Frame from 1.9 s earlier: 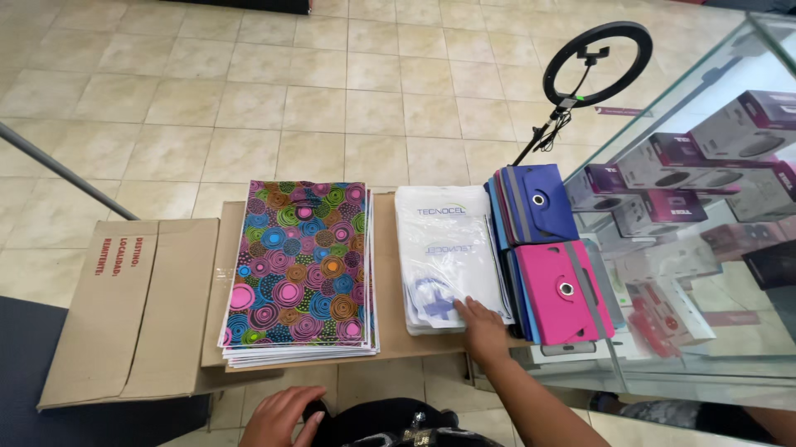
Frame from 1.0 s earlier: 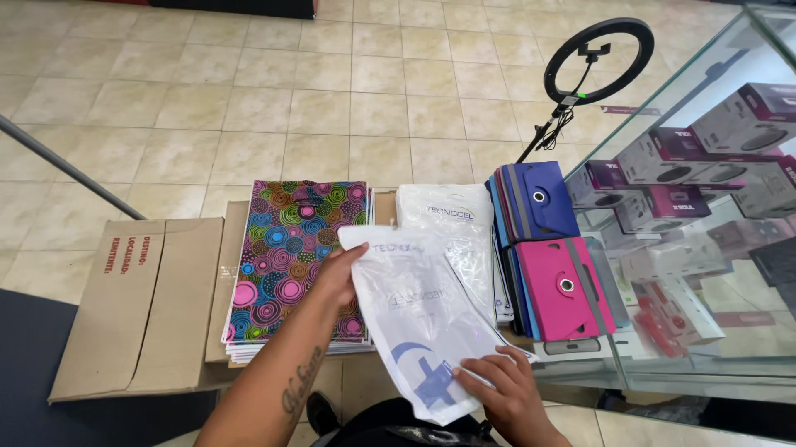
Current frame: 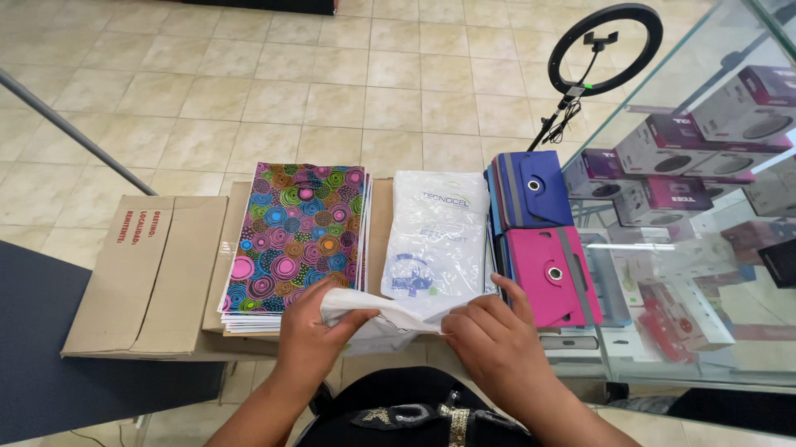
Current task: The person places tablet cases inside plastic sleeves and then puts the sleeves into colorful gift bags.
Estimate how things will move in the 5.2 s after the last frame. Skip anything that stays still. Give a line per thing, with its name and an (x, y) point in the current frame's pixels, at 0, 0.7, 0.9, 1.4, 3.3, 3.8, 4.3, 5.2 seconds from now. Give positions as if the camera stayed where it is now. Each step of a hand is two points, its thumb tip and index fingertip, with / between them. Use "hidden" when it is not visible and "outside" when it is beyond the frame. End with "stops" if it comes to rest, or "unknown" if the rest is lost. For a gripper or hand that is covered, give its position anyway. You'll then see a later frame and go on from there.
white Tecnocel plastic sleeve: (400, 318) (379, 313) (361, 313) (405, 344) (390, 317) (408, 325) (419, 320) (418, 335)
pink tablet case: (553, 276) (553, 276) (553, 276) (553, 290) (375, 334) (390, 338) (401, 333) (400, 340)
left hand: (377, 312)/(353, 314) (328, 339)/(323, 326) (292, 355)/(330, 327) (364, 370)/(350, 359) (340, 360)/(344, 332) (364, 370)/(353, 365) (357, 364)/(357, 351) (336, 338)/(350, 331)
right hand: (455, 323)/(450, 331) (432, 325)/(435, 325) (498, 320)/(502, 302) (564, 323)/(563, 331) (548, 435)/(550, 427) unknown

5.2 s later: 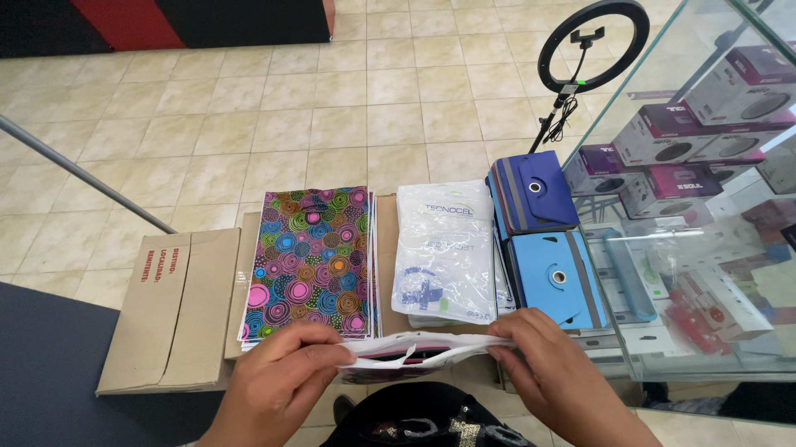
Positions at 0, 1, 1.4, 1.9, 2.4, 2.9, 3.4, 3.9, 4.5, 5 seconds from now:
white Tecnocel plastic sleeve: (420, 351) (403, 369) (397, 362) (398, 376) (416, 387) (422, 380) (439, 387) (500, 313) (523, 285) (517, 287)
pink tablet case: (404, 358) hidden hidden hidden hidden hidden hidden (493, 344) (491, 306) (482, 301)
colorful circle-patterned gift bag: (311, 262) (311, 262) (311, 262) (311, 262) (311, 262) (311, 262) (311, 262) (311, 262) (317, 261) (374, 261)
left hand: (339, 362)/(352, 353) (373, 368)/(379, 336) (354, 367)/(349, 354) (373, 379)/(361, 361) (405, 386)/(397, 371) (416, 386)/(400, 387) (362, 392)/(349, 394) (356, 249)/(369, 241) (360, 269)/(354, 258) (350, 333)/(377, 308)
right hand: (494, 346)/(489, 344) (421, 374)/(423, 357) (437, 368)/(440, 361) (423, 379)/(424, 366) (421, 379)/(418, 380) (432, 383)/(434, 378) (547, 390)/(546, 383) (498, 370)/(509, 336) (495, 308)/(506, 311) (482, 317)/(480, 315)

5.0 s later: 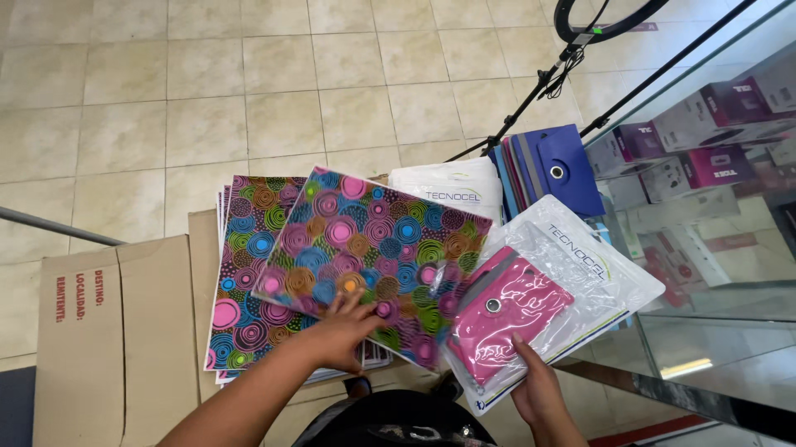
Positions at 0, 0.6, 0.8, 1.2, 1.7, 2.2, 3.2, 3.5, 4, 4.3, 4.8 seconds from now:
white Tecnocel plastic sleeve: (547, 298) (586, 290) (593, 291) (621, 288) (591, 272) (608, 262) (560, 217) (553, 270) hidden hidden hidden
pink tablet case: (507, 313) (547, 316) (552, 311) (561, 288) (531, 277) (549, 271) (520, 277) (550, 311) hidden hidden hidden
colorful circle-patterned gift bag: (371, 263) (371, 259) (381, 261) (416, 280) (413, 313) (452, 323) (516, 352) (556, 363) (633, 396) (670, 446) (511, 350)
left hand: (360, 363)/(387, 327) (431, 288)/(436, 285) (431, 284)/(431, 274) (470, 300)/(476, 285) (461, 302)/(468, 287) (487, 334)/(501, 321) (461, 309)/(450, 292) (470, 333)/(467, 310) (547, 392)/(551, 376) outside outside
right hand: (513, 335)/(504, 326) (569, 351)/(567, 337) (568, 366)/(564, 338) (545, 334)/(549, 313) (523, 331)/(518, 336) (547, 331)/(533, 317) (612, 319)/(611, 307) (659, 326)/(659, 320) (716, 367)/(719, 351) (643, 437)/(601, 371) (559, 368)/(555, 339)

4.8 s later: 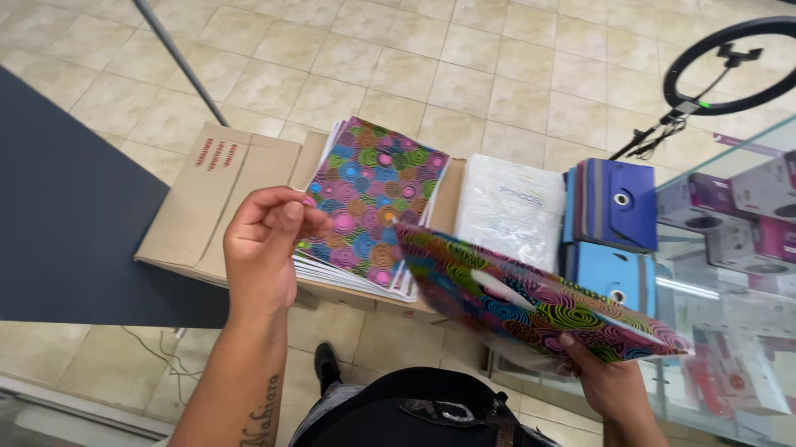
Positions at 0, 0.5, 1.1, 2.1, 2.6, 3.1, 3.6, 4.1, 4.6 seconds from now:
colorful circle-patterned gift bag: (529, 304) (348, 206) (261, 220) (343, 272) (331, 267) (292, 261) (223, 207) (217, 197) (215, 205)
left hand: (306, 210)/(306, 202) (245, 288)/(277, 259) (177, 262)/(198, 232) (254, 292)/(265, 265) (249, 307)/(258, 281) (224, 315)/(231, 293) (201, 263)/(206, 263) (201, 240)/(204, 254) (185, 270)/(189, 274)
right hand: (568, 338)/(572, 316) (391, 281)/(405, 247) (348, 260)/(355, 253) (463, 198)/(456, 194) (417, 200)/(427, 169) (369, 151)/(367, 149) (384, 234)/(384, 228) (370, 329)/(372, 325) (376, 323)/(377, 318)

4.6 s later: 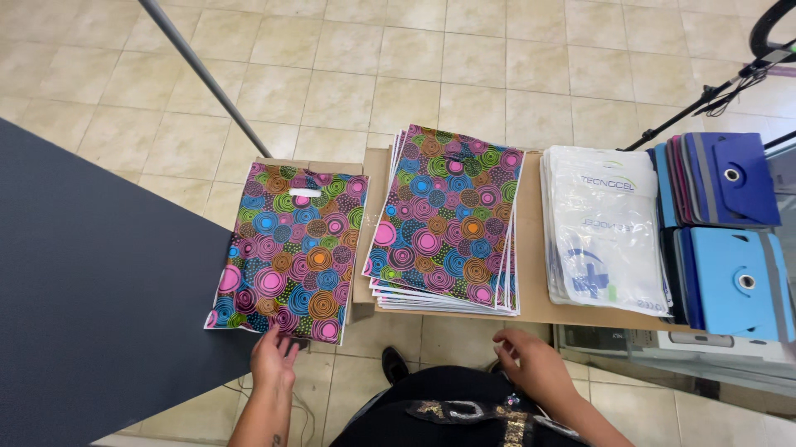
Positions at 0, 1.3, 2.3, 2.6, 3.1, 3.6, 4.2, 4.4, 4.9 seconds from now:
white Tecnocel plastic sleeve: (606, 228) (652, 253) outside (699, 273) (721, 267) outside (726, 332) (763, 353) outside
light blue tablet case: (740, 284) (740, 284) (740, 284) (740, 284) (740, 284) (740, 284) (735, 281) (733, 293) (785, 337)
left hand: (277, 323)/(276, 322) (516, 205)/(526, 209) (677, 328)/(611, 322) (598, 326)/(594, 333) (566, 316)/(545, 326) (646, 359)/(711, 338) (556, 349)/(579, 345) (576, 342)/(591, 340) (592, 333)/(616, 331)
right hand: (499, 351)/(496, 345) (652, 337)/(642, 323) (620, 307)/(621, 313) (591, 316)/(578, 330) (644, 357)/(604, 328) (704, 377)/(698, 373) (744, 321)/(723, 324) (742, 334)/(740, 350) outside

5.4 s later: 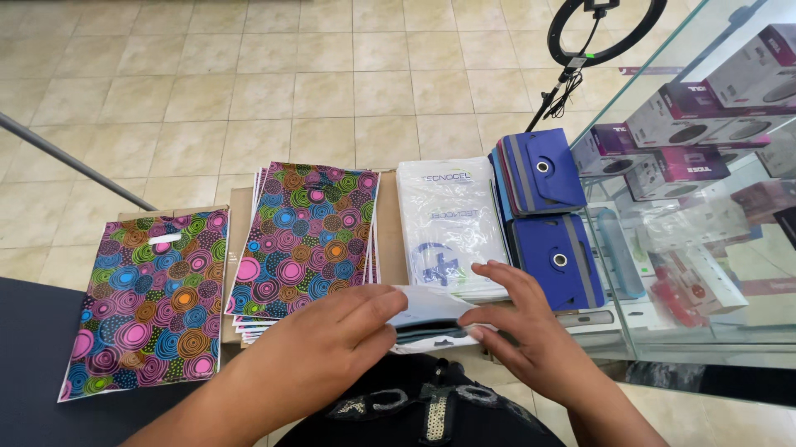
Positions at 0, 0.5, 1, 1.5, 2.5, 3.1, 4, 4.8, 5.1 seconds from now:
white Tecnocel plastic sleeve: (429, 318) (395, 315) (390, 315) (386, 316) (382, 319) (376, 328) (376, 335) (391, 395) (397, 397)
light blue tablet case: (427, 330) (377, 314) (373, 315) (374, 317) hidden hidden hidden hidden hidden
left hand: (387, 342)/(381, 336) (303, 334)/(332, 316) (307, 335)/(330, 318) (309, 341)/(333, 324) (347, 338)/(358, 335) (336, 353)/(351, 334) (364, 357)/(370, 318) (368, 383)/(398, 369) (354, 414)/(413, 398)
right hand: (476, 331)/(462, 326) (465, 327)/(450, 292) (445, 315)/(445, 310) (429, 316)/(427, 310) (391, 319)/(391, 319) (389, 327)/(384, 325) (401, 327)/(379, 325) (429, 435)/(414, 436) (439, 437)/(425, 427)

